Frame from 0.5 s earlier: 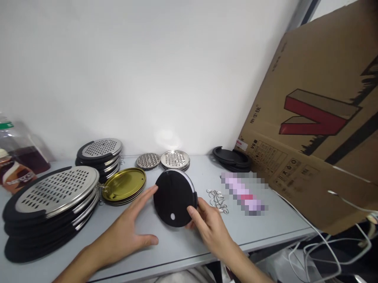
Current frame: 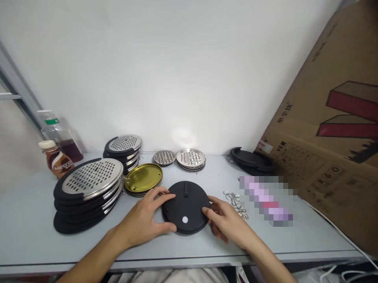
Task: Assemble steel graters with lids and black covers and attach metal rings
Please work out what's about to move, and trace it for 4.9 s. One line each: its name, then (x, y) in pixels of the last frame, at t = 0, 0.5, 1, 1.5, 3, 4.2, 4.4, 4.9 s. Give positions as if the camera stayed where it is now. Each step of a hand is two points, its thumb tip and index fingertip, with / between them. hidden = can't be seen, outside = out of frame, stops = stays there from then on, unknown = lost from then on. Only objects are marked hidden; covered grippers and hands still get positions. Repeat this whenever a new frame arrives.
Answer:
metal ring clip: hidden (228, 193) (229, 193) (198, 180) (183, 184) (188, 180) (187, 179) (185, 183)
left hand: (172, 225)/(175, 196) (170, 217)/(175, 197) unknown
right hand: (203, 207)/(200, 202) (229, 194)/(224, 190) (233, 195)/(226, 194) (202, 188)/(202, 185) (190, 186)/(186, 187) (190, 179)/(189, 180) (190, 179)/(189, 179) (188, 181)/(188, 182)

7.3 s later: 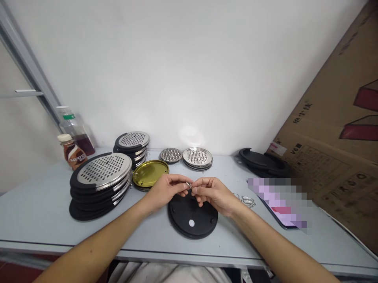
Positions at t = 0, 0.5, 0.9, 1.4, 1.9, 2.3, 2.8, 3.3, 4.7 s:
metal ring clip: (189, 186) (188, 187) (187, 185) (189, 186) (187, 181) (191, 180) (196, 186) (195, 178) (192, 183)
left hand: (190, 186)/(194, 182) (189, 186)/(194, 185) (189, 185)/(192, 184) (189, 186)/(193, 185) (181, 180)/(188, 179) (183, 177)/(188, 176) (191, 188)/(196, 185) (192, 179)/(195, 179) (186, 185)/(193, 184)
right hand: (194, 190)/(192, 188) (192, 191)/(192, 193) (192, 188)/(191, 191) (196, 190)/(192, 190) (198, 190)/(191, 185) (199, 182)/(196, 182) (192, 190)/(188, 176) (203, 181)/(197, 179) (200, 187)/(193, 186)

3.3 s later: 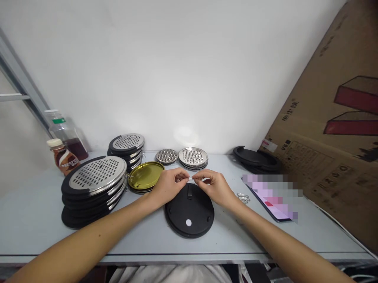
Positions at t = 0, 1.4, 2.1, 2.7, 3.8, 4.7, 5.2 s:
assembled steel grater with black cover: (189, 210) (189, 210) (189, 210) (189, 210) (193, 200) (179, 179) (133, 159)
metal ring clip: (191, 178) (188, 184) (189, 184) (190, 185) (205, 180) (203, 178) hidden
left hand: (188, 180)/(191, 179) (182, 186)/(189, 185) (182, 188)/(189, 187) (184, 188)/(190, 189) (185, 235)/(199, 193) (171, 165)/(172, 165) (121, 147)/(122, 140)
right hand: (198, 180)/(192, 180) (196, 187)/(190, 186) (196, 187)/(189, 187) (197, 188)/(191, 190) (205, 176)/(206, 179) (208, 178)/(204, 174) (190, 213)/(184, 191)

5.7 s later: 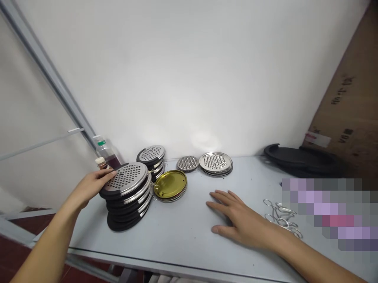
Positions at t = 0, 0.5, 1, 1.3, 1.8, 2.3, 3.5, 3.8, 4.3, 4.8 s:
gold metal tray: (170, 184) (170, 184) (171, 181) (171, 180) (215, 212) stops
small perforated steel disc: (187, 163) (187, 163) (187, 163) (187, 163) (187, 163) (187, 163) (191, 168) (209, 206) (211, 213) (215, 213)
left hand: (118, 172)/(116, 171) (167, 175)/(165, 175) (180, 187)/(180, 191) (180, 187)/(180, 189) (218, 237)/(217, 239) (197, 181)/(192, 168) (197, 181)/(189, 170) (208, 228)/(210, 204) (209, 229)/(215, 208) (206, 228)/(217, 203)
right hand: (216, 231)/(207, 203) (221, 237)/(211, 201) (226, 235)/(215, 198) (226, 234)/(215, 198) (244, 234)/(223, 188) (242, 236)/(220, 189) (241, 235)/(220, 187) (241, 235)/(220, 187) (241, 236)/(219, 191) (241, 236)/(219, 193)

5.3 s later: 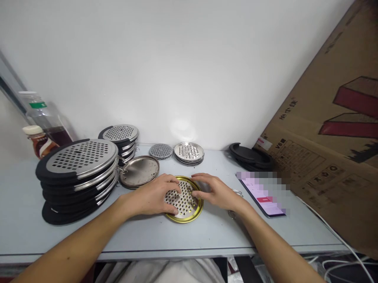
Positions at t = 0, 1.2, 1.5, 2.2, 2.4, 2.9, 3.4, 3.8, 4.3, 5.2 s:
perforated steel lid: (189, 151) (189, 151) (189, 151) (189, 151) (189, 151) (191, 151) (193, 144) (188, 169) (181, 196) (182, 199)
left hand: (176, 213)/(182, 194) (176, 216)/(185, 191) (176, 217)/(184, 190) (179, 199)/(183, 182) (177, 188)/(182, 178) (187, 162)/(189, 158) (191, 149)/(194, 150) (170, 166)/(170, 162) (167, 197)/(168, 183) (164, 226)/(172, 193)
right hand: (194, 194)/(189, 180) (197, 186)/(185, 185) (198, 182)/(188, 178) (205, 171)/(202, 170) (232, 155)/(227, 160) (210, 170)/(207, 174) (209, 170)/(205, 168) (205, 172)/(200, 161) (194, 189)/(191, 181) (191, 225)/(192, 190)

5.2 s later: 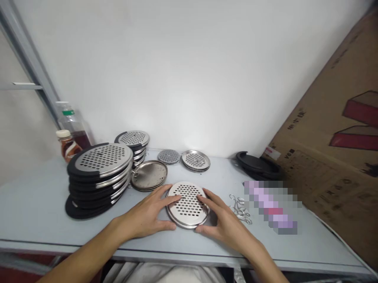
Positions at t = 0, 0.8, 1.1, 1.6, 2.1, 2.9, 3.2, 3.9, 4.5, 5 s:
perforated steel lid: (188, 204) (185, 202) (185, 202) (185, 202) (185, 202) (180, 199) (180, 198) (187, 199) stops
black plastic cover: (259, 164) (259, 164) (256, 162) (256, 152) (229, 193) (220, 190) (220, 191) (207, 202) (198, 200) (195, 199)
left hand: (170, 229)/(178, 197) (169, 221)/(177, 195) (170, 222)/(177, 195) (170, 220)/(177, 195) (170, 221)/(177, 195) (166, 215)/(172, 191) (167, 214)/(173, 190) (172, 218)/(179, 193) (186, 225)/(192, 194) (176, 215)/(180, 180)
right hand: (196, 230)/(197, 196) (231, 165)/(233, 161) (238, 165)/(239, 161) (262, 164)/(261, 158) (241, 185)/(232, 183) (235, 193)/(229, 188) (233, 195)/(230, 191) (220, 230)/(204, 180) (212, 227)/(199, 179) (216, 220)/(203, 182)

